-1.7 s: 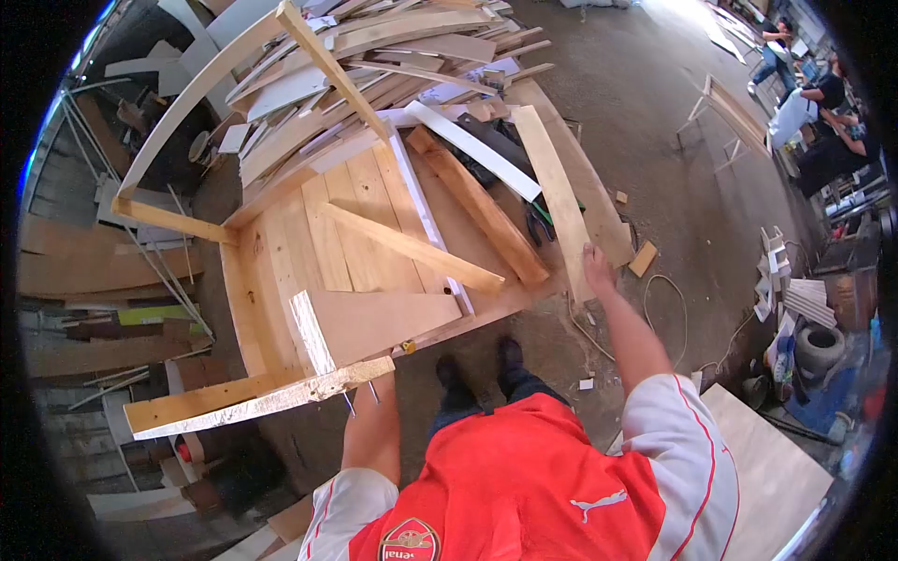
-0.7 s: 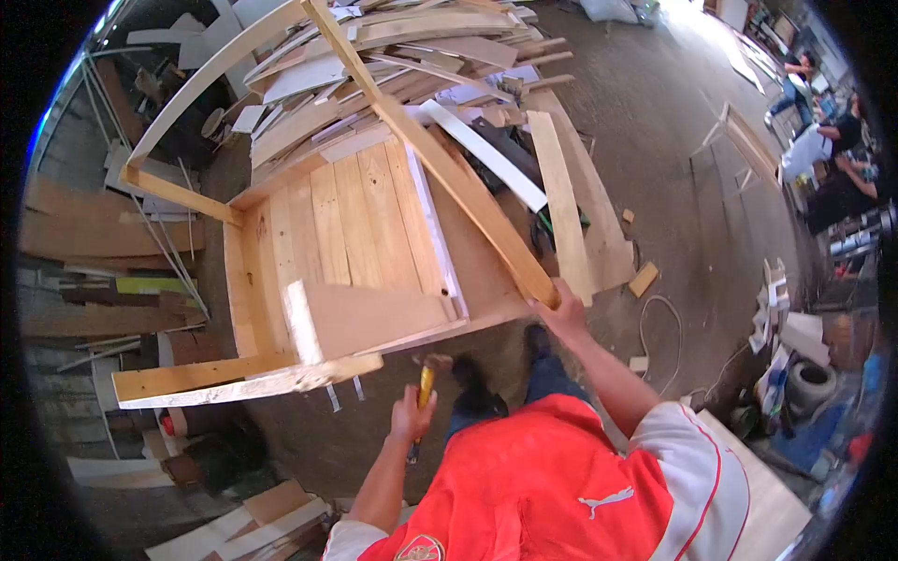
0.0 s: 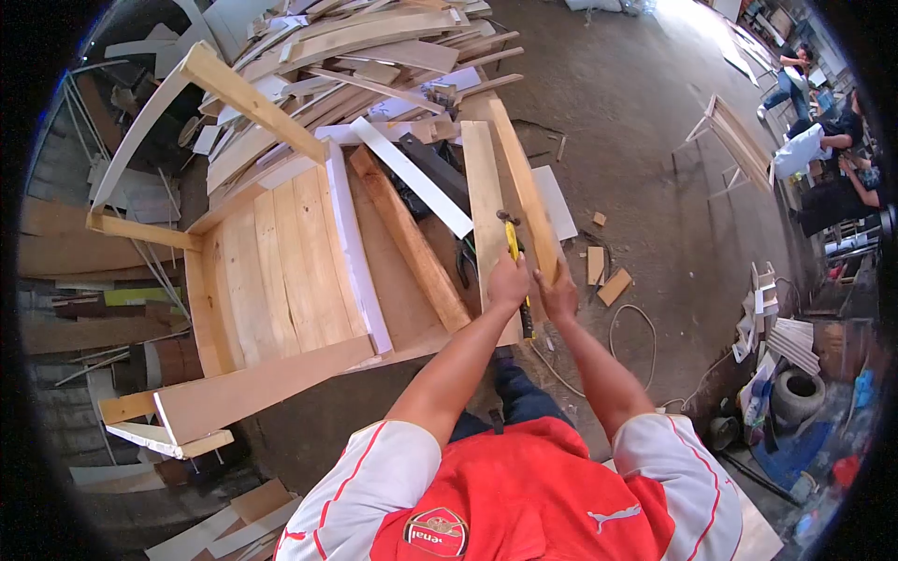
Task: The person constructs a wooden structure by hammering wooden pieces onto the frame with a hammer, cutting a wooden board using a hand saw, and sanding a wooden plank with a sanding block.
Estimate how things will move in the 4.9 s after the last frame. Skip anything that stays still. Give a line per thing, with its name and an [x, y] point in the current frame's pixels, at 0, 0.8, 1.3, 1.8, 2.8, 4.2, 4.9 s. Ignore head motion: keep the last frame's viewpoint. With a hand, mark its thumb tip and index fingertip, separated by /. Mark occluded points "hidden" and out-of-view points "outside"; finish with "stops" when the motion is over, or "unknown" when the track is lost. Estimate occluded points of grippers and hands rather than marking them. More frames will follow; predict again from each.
tapered yellow pine piece: [525, 189] [518, 201] [516, 253] stops
pale plywood plank: [485, 203] [477, 231] [475, 300] stops
left hand: [521, 254]/[510, 255] [500, 336]/[492, 328] [319, 457]/[322, 456] [251, 449]/[256, 449] [221, 399]/[217, 380] [209, 410]/[210, 402] [342, 401]/[359, 388]
right hand: [538, 272]/[560, 258] [538, 284]/[546, 268] [334, 438]/[326, 428] [274, 418]/[282, 411] [213, 365]/[218, 365] [223, 374]/[228, 376] [367, 392]/[370, 384]

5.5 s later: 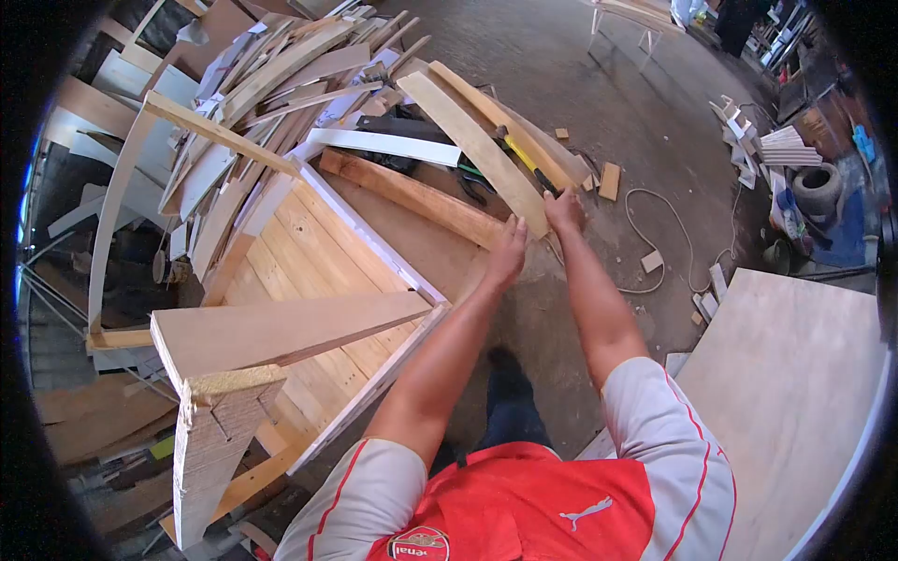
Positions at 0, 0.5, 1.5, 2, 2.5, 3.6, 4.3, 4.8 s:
yellow-handled hammer: [523, 158] [514, 160] [341, 458] [295, 487] [264, 461] [256, 478] stops
left hand: [522, 221]/[516, 215] [516, 251]/[516, 243] [290, 468]/[277, 462] [274, 476]/[265, 457] [267, 469]/[264, 454] [273, 461]/[277, 458] stops
right hand: [551, 196]/[564, 192] [534, 194]/[545, 194] [373, 494]/[371, 483] [306, 505]/[307, 494] [299, 510]/[302, 498] [273, 505]/[278, 494] [269, 498]/[274, 487] [267, 492]/[273, 481]

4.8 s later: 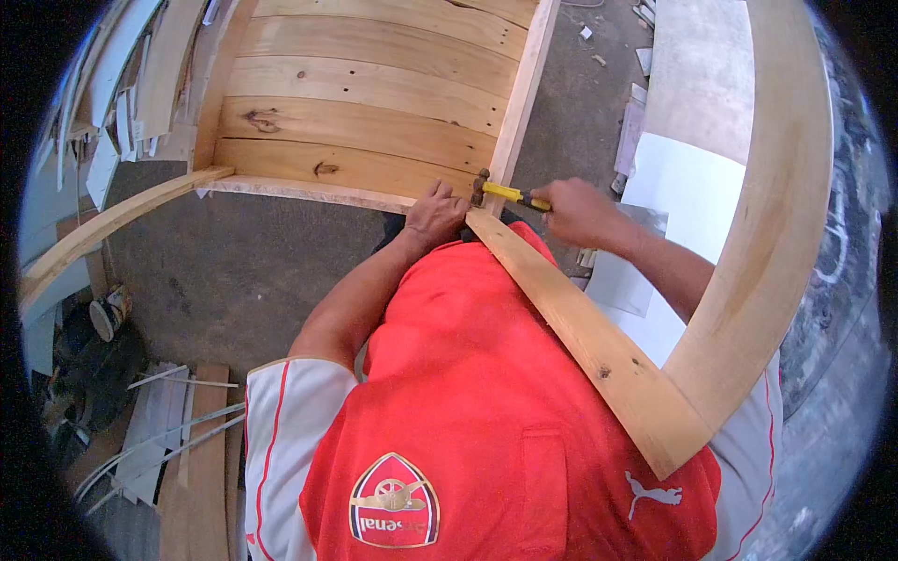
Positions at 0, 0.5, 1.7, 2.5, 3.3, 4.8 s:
yellow-handled hammer: [514, 195] [513, 162] [509, 155] [512, 164] [511, 178] [518, 202]
right hand: [552, 214]/[536, 196] [558, 197]/[543, 176] [547, 191]/[535, 169] [551, 204]/[537, 188] [551, 212]/[538, 191] [560, 234]/[546, 211]

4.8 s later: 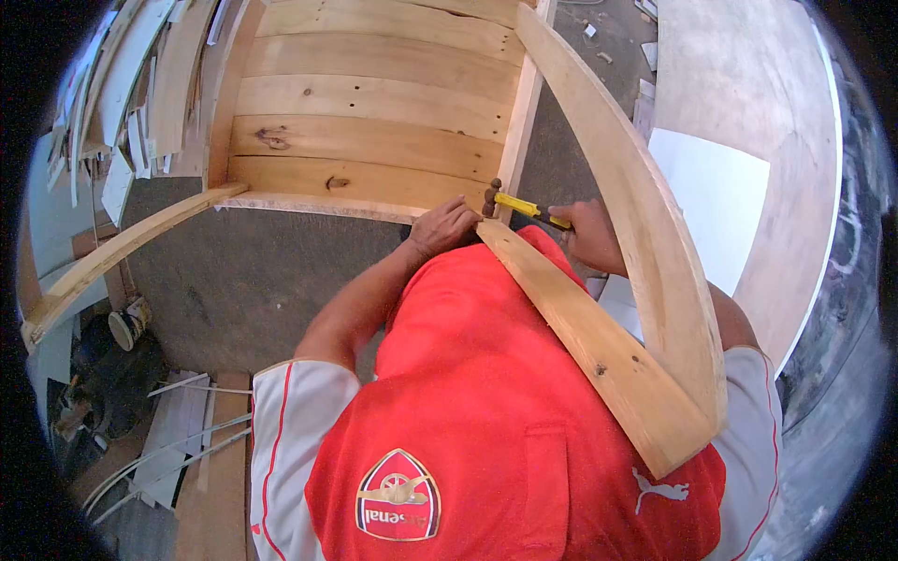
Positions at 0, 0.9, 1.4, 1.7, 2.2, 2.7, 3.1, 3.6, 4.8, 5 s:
yellow-handled hammer: [522, 206] [528, 157] [500, 136] [469, 124] [470, 144] stops
left hand: [470, 231]/[477, 218] [481, 238]/[482, 216] [476, 234]/[479, 220] [470, 230]/[472, 211] [500, 266]/[474, 252] [671, 459]/[639, 478] [645, 300]/[598, 304] [687, 130]/[669, 114] outside outside
right hand: [565, 235]/[550, 213] [565, 207]/[565, 179] [536, 179]/[539, 152] [510, 168]/[512, 145] [581, 140]/[568, 133] [605, 179]/[660, 125] [635, 165]/[660, 121] [676, 120]/[680, 91] outside outside

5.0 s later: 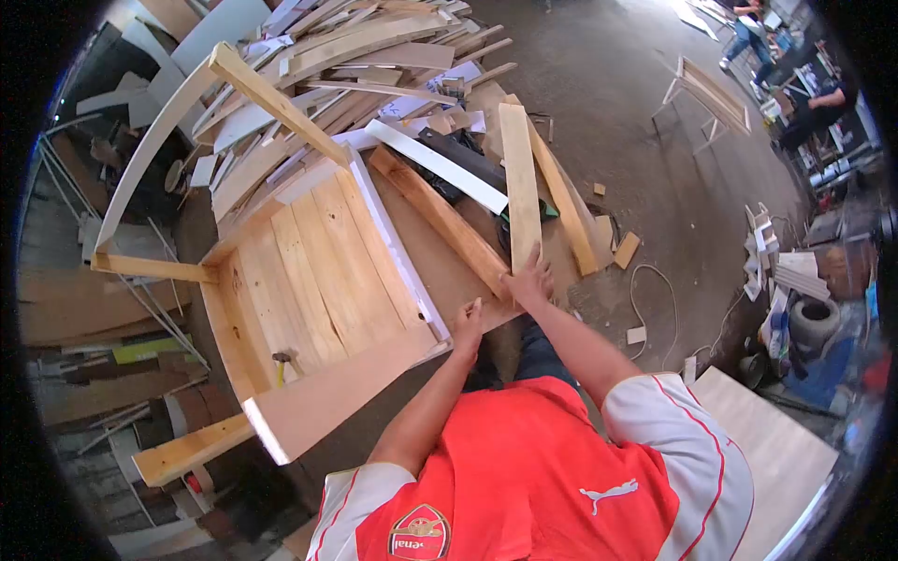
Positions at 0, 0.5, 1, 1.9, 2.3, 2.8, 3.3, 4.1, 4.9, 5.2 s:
tapered yellow pine piece: [558, 189] [558, 189] [558, 189] [547, 170] [516, 143] [389, 276] [405, 285] [404, 284] [397, 275] [395, 284]
pale plywood plank: [522, 188] [492, 145] [383, 269] [354, 286] [338, 294] stops
white laminated strip: [439, 164] [439, 164] [439, 164] [439, 164] [439, 164] [439, 164] [443, 148] stops
reddish-brown wooden beam: [441, 220] [441, 220] [441, 220] [441, 220] [441, 220] [441, 220] [441, 220] [441, 220] [424, 229] [398, 229]
left hand: [478, 301]/[476, 305] [532, 222]/[525, 220] [438, 271]/[433, 269] [423, 277]/[431, 273] [416, 284]/[425, 278] [422, 275]/[436, 266] [427, 282]/[441, 273] [429, 277]/[435, 274] [424, 270]/[422, 267] [419, 284]/[420, 280]
right hand: [506, 280]/[542, 244] [540, 265]/[550, 215] [493, 282]/[471, 245] [555, 222]/[573, 194] [551, 209]/[556, 181] [444, 279]/[431, 264] [506, 178]/[504, 151] [469, 202]/[465, 194] [454, 275]/[460, 265] [436, 275]/[429, 258]

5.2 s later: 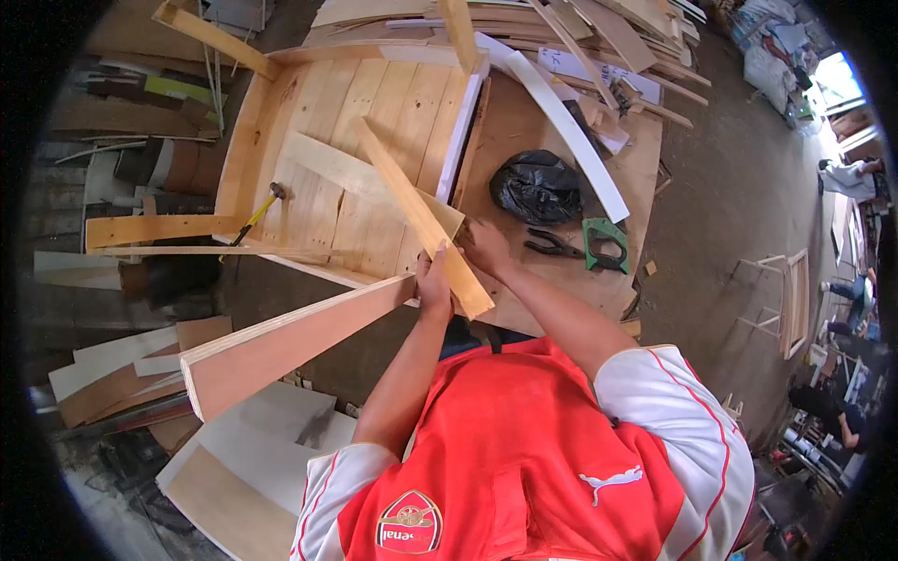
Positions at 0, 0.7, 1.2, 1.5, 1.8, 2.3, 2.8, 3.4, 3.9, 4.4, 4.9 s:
tapered yellow pine piece: [421, 217] [424, 220] [429, 216] [432, 212] [436, 208] [437, 200] [439, 192] [451, 206] [459, 232] [454, 253] [438, 295]
white laminated strip: [572, 133] [572, 133] [566, 123] [551, 121] [535, 131] [544, 144] stops
black plastic bag: [536, 188] [521, 220] [558, 210] [558, 210] [558, 210] [558, 210] [558, 210] [534, 215] [537, 223] stops
green-handled hand saw: [595, 205] [595, 205] [595, 205] [597, 185] [583, 201] [604, 200] [604, 200] [604, 200] [570, 262] [564, 274] [567, 265]
small wooden block: [600, 118] [600, 118] [600, 118] [600, 118] [600, 118] [591, 116] [534, 47] [521, 49] [521, 49] hidden hidden
left hand: [439, 246]/[444, 241] [431, 250]/[446, 247] [448, 248]/[446, 245] [454, 245]/[450, 240] [462, 239]/[457, 236] [461, 232]/[456, 229] [462, 226]/[456, 224] [472, 237]/[466, 233] [474, 260]/[469, 250] [456, 325]/[448, 306] [415, 370]/[407, 350]
right hand: [462, 242]/[469, 221] [484, 235]/[494, 229] [610, 167]/[629, 159] [590, 176]/[602, 175] [562, 190]/[575, 192] [587, 121]/[590, 113] [552, 76]/[562, 66] [529, 207]/[536, 187] [558, 273]/[583, 259] [539, 290]/[555, 280] [536, 277]/[546, 259]

